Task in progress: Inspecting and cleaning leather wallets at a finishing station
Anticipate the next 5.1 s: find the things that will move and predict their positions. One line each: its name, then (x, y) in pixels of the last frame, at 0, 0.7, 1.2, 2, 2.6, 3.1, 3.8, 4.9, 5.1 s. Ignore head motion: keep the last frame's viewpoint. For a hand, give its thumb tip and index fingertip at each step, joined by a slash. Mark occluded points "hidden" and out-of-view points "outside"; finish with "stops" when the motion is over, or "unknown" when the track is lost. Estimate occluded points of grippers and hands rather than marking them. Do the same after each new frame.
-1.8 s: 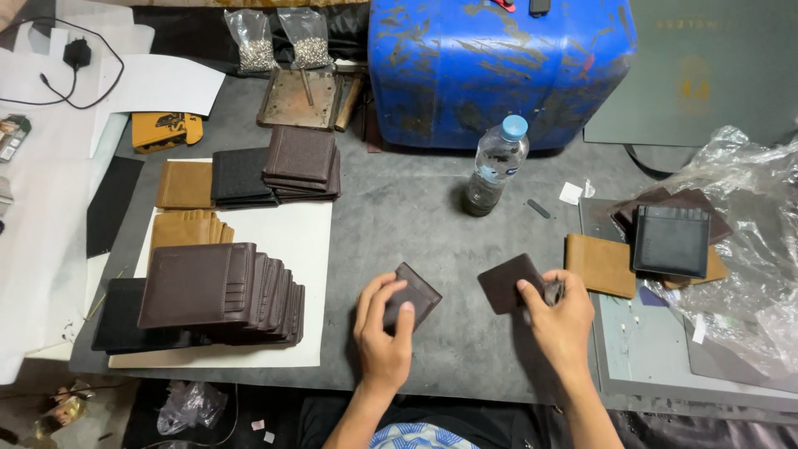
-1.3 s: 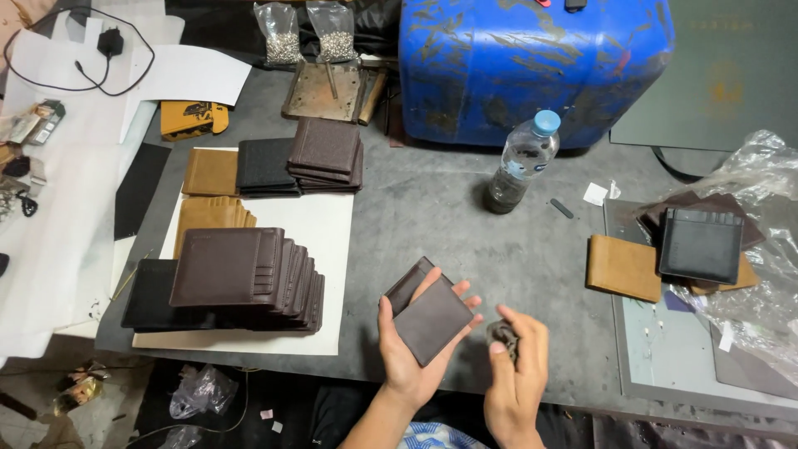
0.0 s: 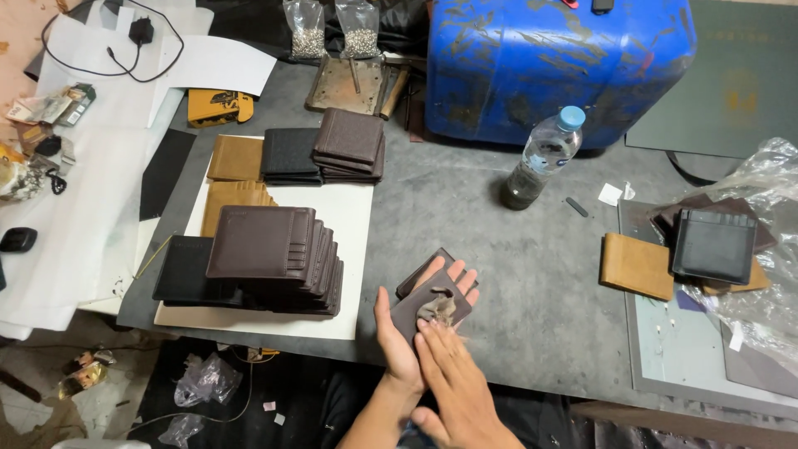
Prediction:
dark brown card holder insert: (428, 312) (433, 306) (429, 317) (437, 307) (438, 318) (452, 315) (479, 249) hidden hidden
small beige wiping cloth: (436, 307) (407, 313) (439, 325) (478, 340) (479, 351) (480, 360) (516, 264) hidden hidden
left hand: (384, 286)/(443, 257) (381, 280)/(428, 249) (399, 288)/(426, 274) (405, 290)/(429, 267) (426, 306)/(453, 281) (407, 285)/(439, 293) (448, 330)/(407, 270) (444, 328)/(412, 274) (442, 324)/(410, 272)
right hand: (417, 417)/(416, 337) (408, 399)/(393, 352) (476, 353)/(472, 320) (494, 313)/(487, 304) (438, 356)/(445, 295) (478, 330)/(470, 317) (502, 254)/(507, 231) (458, 283)/(449, 253) (464, 274)/(459, 252)

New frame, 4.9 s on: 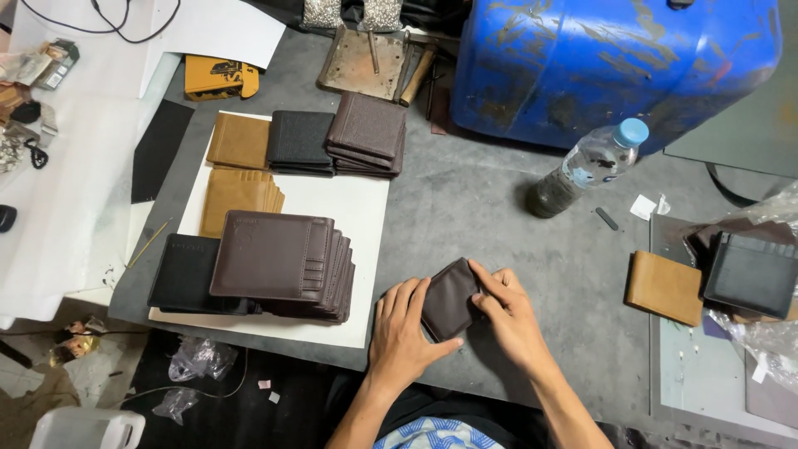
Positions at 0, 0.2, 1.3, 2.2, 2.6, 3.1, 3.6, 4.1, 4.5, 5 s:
dark brown bifold wallet: (450, 299) (453, 300) (495, 329) (458, 333) (476, 333) (461, 351) (453, 305) (453, 341) (448, 332) (442, 343)
small beige wiping cloth: hidden hidden hidden (504, 334) (484, 318) (478, 323) (474, 328) (458, 345) (444, 358) (469, 362)
left hand: (460, 340)/(429, 282) (457, 337)/(428, 281) (494, 353)/(456, 299) (427, 303)/(459, 277) (423, 302)/(471, 286) (424, 316)/(481, 313) (402, 282)/(431, 262) (407, 305)/(438, 293) (429, 308)/(450, 281) (391, 304)/(439, 278)
right hand: (479, 296)/(469, 262) (485, 286)/(479, 260) (536, 322)/(519, 295) (425, 369)/(461, 303) (407, 392)/(429, 311) (520, 295)/(507, 310) (417, 386)/(427, 324) (465, 310)/(440, 297) (458, 384)/(450, 313) (433, 416)/(432, 378)

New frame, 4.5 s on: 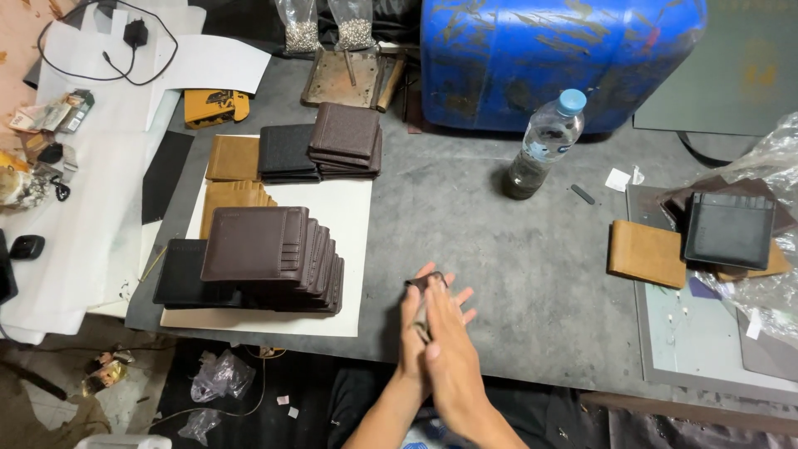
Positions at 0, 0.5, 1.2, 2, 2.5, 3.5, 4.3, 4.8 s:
dark brown bifold wallet: (423, 303) (412, 308) (426, 305) (416, 300) (433, 311) (436, 315) (437, 333) (441, 338)
small beige wiping cloth: (423, 329) (448, 332) (488, 345) (524, 306) (498, 317) (481, 296) (431, 293) (448, 255)
left hand: (411, 289)/(433, 265) (373, 286)/(416, 259) (390, 287)/(411, 260) (394, 275)/(395, 280) (397, 279)/(444, 295) (398, 282)/(464, 294) (404, 291)/(446, 290) (420, 294)/(468, 314)
right hand: (433, 348)/(429, 290) (417, 386)/(413, 349) (505, 338)/(493, 320) (537, 312)/(523, 309) (515, 312)/(503, 299) (491, 304)/(481, 284) (438, 356)/(421, 321) (436, 312)/(440, 261)

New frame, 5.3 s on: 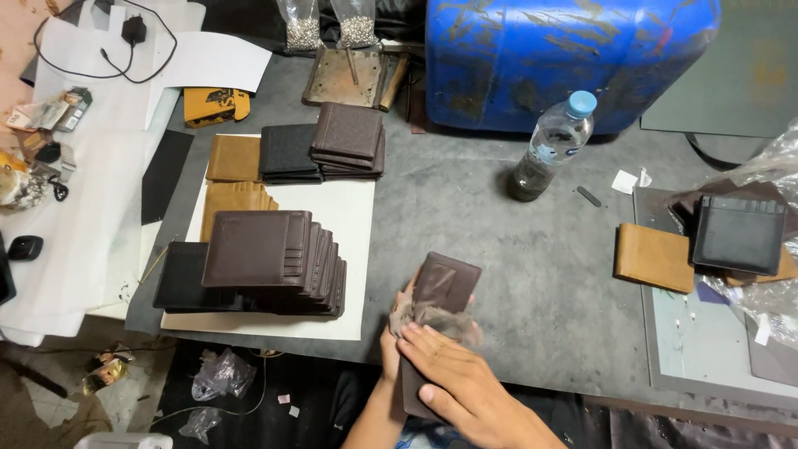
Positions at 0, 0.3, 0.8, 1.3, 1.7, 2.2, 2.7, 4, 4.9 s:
dark brown bifold wallet: (440, 312) (422, 325) (418, 304) (419, 304) (425, 327) (454, 309) (419, 312) (266, 256) (244, 244)
small beige wiping cloth: (434, 323) (434, 324) (420, 336) (431, 337) (482, 354) hidden hidden (329, 329) (415, 340)
left hand: (395, 290)/(446, 299) (383, 287)/(438, 291) (384, 282)/(446, 284) (388, 274)/(424, 266) (379, 284)/(398, 303) (405, 288)/(432, 296) (366, 285)/(428, 267) (172, 246)/(187, 219) (241, 343)/(270, 323)
right hand: (424, 386)/(398, 341) (445, 364)/(430, 340) (413, 410)/(397, 358) (444, 375)/(434, 349) (484, 365)/(481, 322) (488, 316)/(484, 343) (455, 350)/(460, 321) (298, 281)/(323, 201) (414, 315)/(397, 296)

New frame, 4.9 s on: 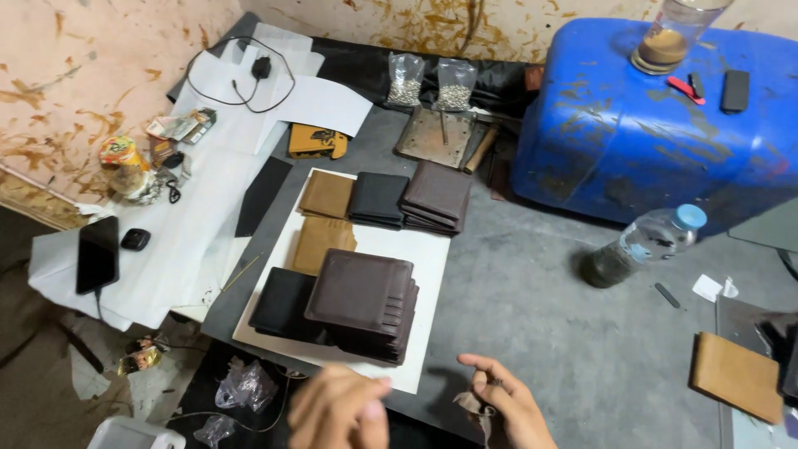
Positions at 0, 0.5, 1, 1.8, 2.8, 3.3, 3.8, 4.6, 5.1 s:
small beige wiping cloth: (475, 410) outside (760, 434) (642, 425) hidden hidden hidden (573, 395) (568, 424)
tan bifold wallet: (737, 377) (737, 377) (739, 383) (587, 389) (567, 382) (544, 395) (527, 410) (536, 412) (534, 395)
left hand: (368, 398)/(386, 381) (562, 389)/(575, 391) (712, 394)/(676, 358) (522, 343)/(572, 330) (480, 358)/(562, 369) (524, 354)/(507, 325) (511, 357)/(578, 357) (497, 353)/(550, 358) (492, 348)/(517, 350)
right hand: (477, 385)/(460, 359) (626, 423)/(613, 409) (738, 409)/(742, 406) (640, 431)/(666, 397) outside/(508, 360) (555, 395)/(534, 365) (511, 400)/(539, 339) (596, 372)/(573, 384) (582, 410)/(577, 401)

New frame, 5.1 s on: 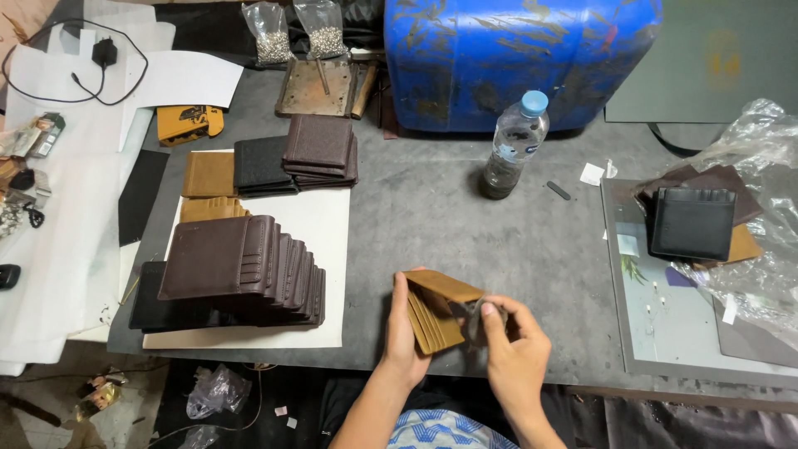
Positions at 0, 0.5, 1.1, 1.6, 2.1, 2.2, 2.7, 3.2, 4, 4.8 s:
small beige wiping cloth: (480, 324) (476, 256) (431, 289) (425, 293) (459, 300) (442, 309) (431, 307) (417, 310) hidden hidden
tan bifold wallet: (439, 307) (449, 319) (449, 297) (433, 284) (439, 293) (448, 293) (431, 284) (423, 279) (422, 292) (397, 282)
left hand: (397, 276)/(427, 272) (436, 294)/(469, 294) (404, 282)/(464, 304) (397, 273)/(449, 287) (403, 286)/(470, 287) (405, 284)/(477, 285) (386, 275)/(464, 267) (383, 276)/(450, 264) (381, 286)/(455, 278) (351, 277)/(410, 254)
right hand: (489, 308)/(485, 302) (462, 289)/(466, 258) (430, 389)/(413, 309) (413, 368)/(405, 306) (430, 364)/(439, 311) (412, 384)/(419, 321) (403, 393)/(413, 318) (397, 406)/(398, 327) (445, 346)/(427, 310) (482, 383)/(457, 386)

